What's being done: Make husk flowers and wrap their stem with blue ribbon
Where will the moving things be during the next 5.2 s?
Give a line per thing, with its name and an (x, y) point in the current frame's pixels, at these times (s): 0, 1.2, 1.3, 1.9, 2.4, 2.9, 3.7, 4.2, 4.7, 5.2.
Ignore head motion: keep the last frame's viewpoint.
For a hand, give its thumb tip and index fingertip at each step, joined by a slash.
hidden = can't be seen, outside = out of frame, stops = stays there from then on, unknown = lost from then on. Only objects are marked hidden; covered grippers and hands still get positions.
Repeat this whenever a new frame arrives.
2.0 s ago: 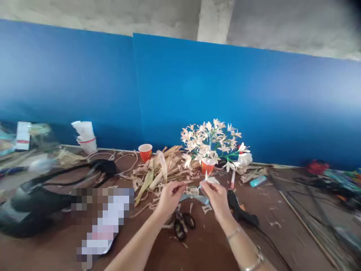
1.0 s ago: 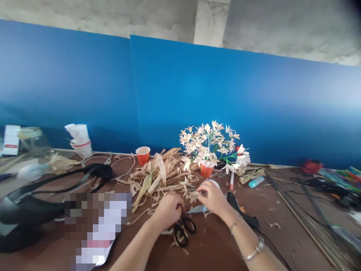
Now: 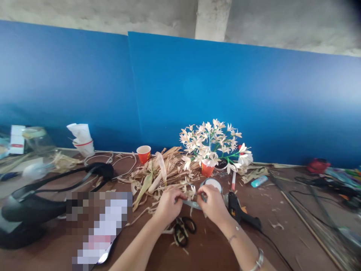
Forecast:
small white husk flower: (191, 193) (197, 182) (195, 183) (191, 185) (192, 183) (176, 180) (173, 186) (171, 180) (170, 178) (180, 184)
left hand: (178, 200)/(187, 201) (181, 196)/(184, 189) (183, 196)/(184, 183) (190, 193)/(190, 196) (192, 196)/(194, 187) (180, 183)/(179, 186) (180, 188)/(176, 191) (175, 182)/(174, 185) (171, 180)/(174, 180) (182, 188)/(183, 188)
right hand: (202, 195)/(199, 196) (204, 186)/(202, 188) (202, 187)/(200, 189) (197, 189)/(196, 190) (197, 189)/(197, 189) (192, 196)/(187, 194) (192, 196)/(192, 199) (182, 203)/(181, 203) (187, 195)/(186, 195) (191, 197)/(189, 197)

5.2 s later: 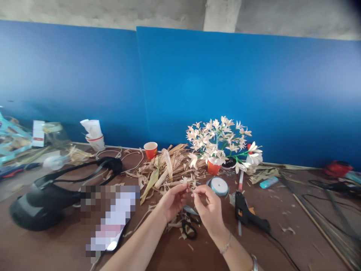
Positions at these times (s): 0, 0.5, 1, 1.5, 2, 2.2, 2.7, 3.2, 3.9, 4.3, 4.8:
left hand: (187, 186)/(189, 185) (187, 187)/(190, 186) (188, 188)/(190, 187) (188, 187)/(191, 187) (188, 188)/(190, 188) (188, 187)/(189, 188) (188, 188)/(189, 189) (190, 187)/(191, 187) (192, 188)/(190, 194) (189, 184)/(190, 188) (189, 184)/(189, 188)

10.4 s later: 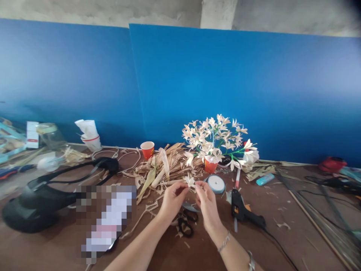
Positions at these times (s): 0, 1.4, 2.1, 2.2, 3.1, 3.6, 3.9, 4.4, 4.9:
small white husk flower: (190, 181) (182, 180) (181, 183) (181, 183) (180, 182) (185, 181) (186, 180) (183, 178) (186, 177)
right hand: (197, 185)/(196, 187) (195, 189)/(192, 191) (189, 197)/(188, 200) (189, 197)/(188, 200) (190, 196)/(188, 198) (191, 194)/(189, 197) (190, 193)/(188, 194) (189, 191)/(187, 197) (189, 191)/(187, 194)

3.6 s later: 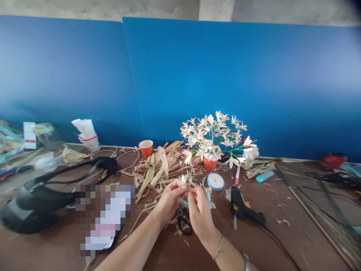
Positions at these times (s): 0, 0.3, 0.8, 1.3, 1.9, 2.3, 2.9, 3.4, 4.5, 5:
small white husk flower: (184, 179) (185, 178) (182, 176) (185, 175) (177, 169) (184, 175) (194, 185) (198, 185) stops
left hand: (186, 186)/(185, 187) (187, 186)/(187, 187) (186, 183)/(186, 187) (187, 182)/(186, 187) (179, 176)/(177, 179) (186, 181)/(184, 183) (196, 194)/(193, 195) (195, 195)/(196, 193) (199, 195)/(198, 191) (200, 196)/(197, 194)
right hand: (190, 192)/(188, 195) (190, 191)/(187, 192) (188, 189)/(186, 196) (188, 189)/(186, 192) (192, 187)/(191, 189) (240, 194)/(239, 193) (197, 189)/(198, 186) (199, 187)/(199, 188) stops

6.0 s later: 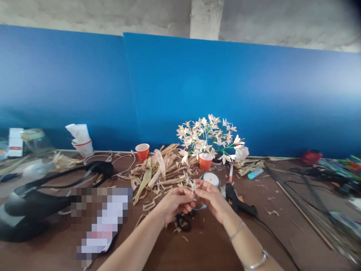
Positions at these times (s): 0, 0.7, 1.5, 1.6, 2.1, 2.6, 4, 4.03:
black hot glue gun: (237, 202) (237, 202) (237, 202) (237, 202) (237, 202) hidden (210, 197) (210, 197)
right hand: (196, 189)/(194, 183) (194, 191)/(195, 196) (193, 188)/(193, 194) (194, 188)/(194, 194) (194, 190)/(194, 196) (217, 194)/(216, 194) (207, 197)/(209, 203) (207, 197)/(209, 202)

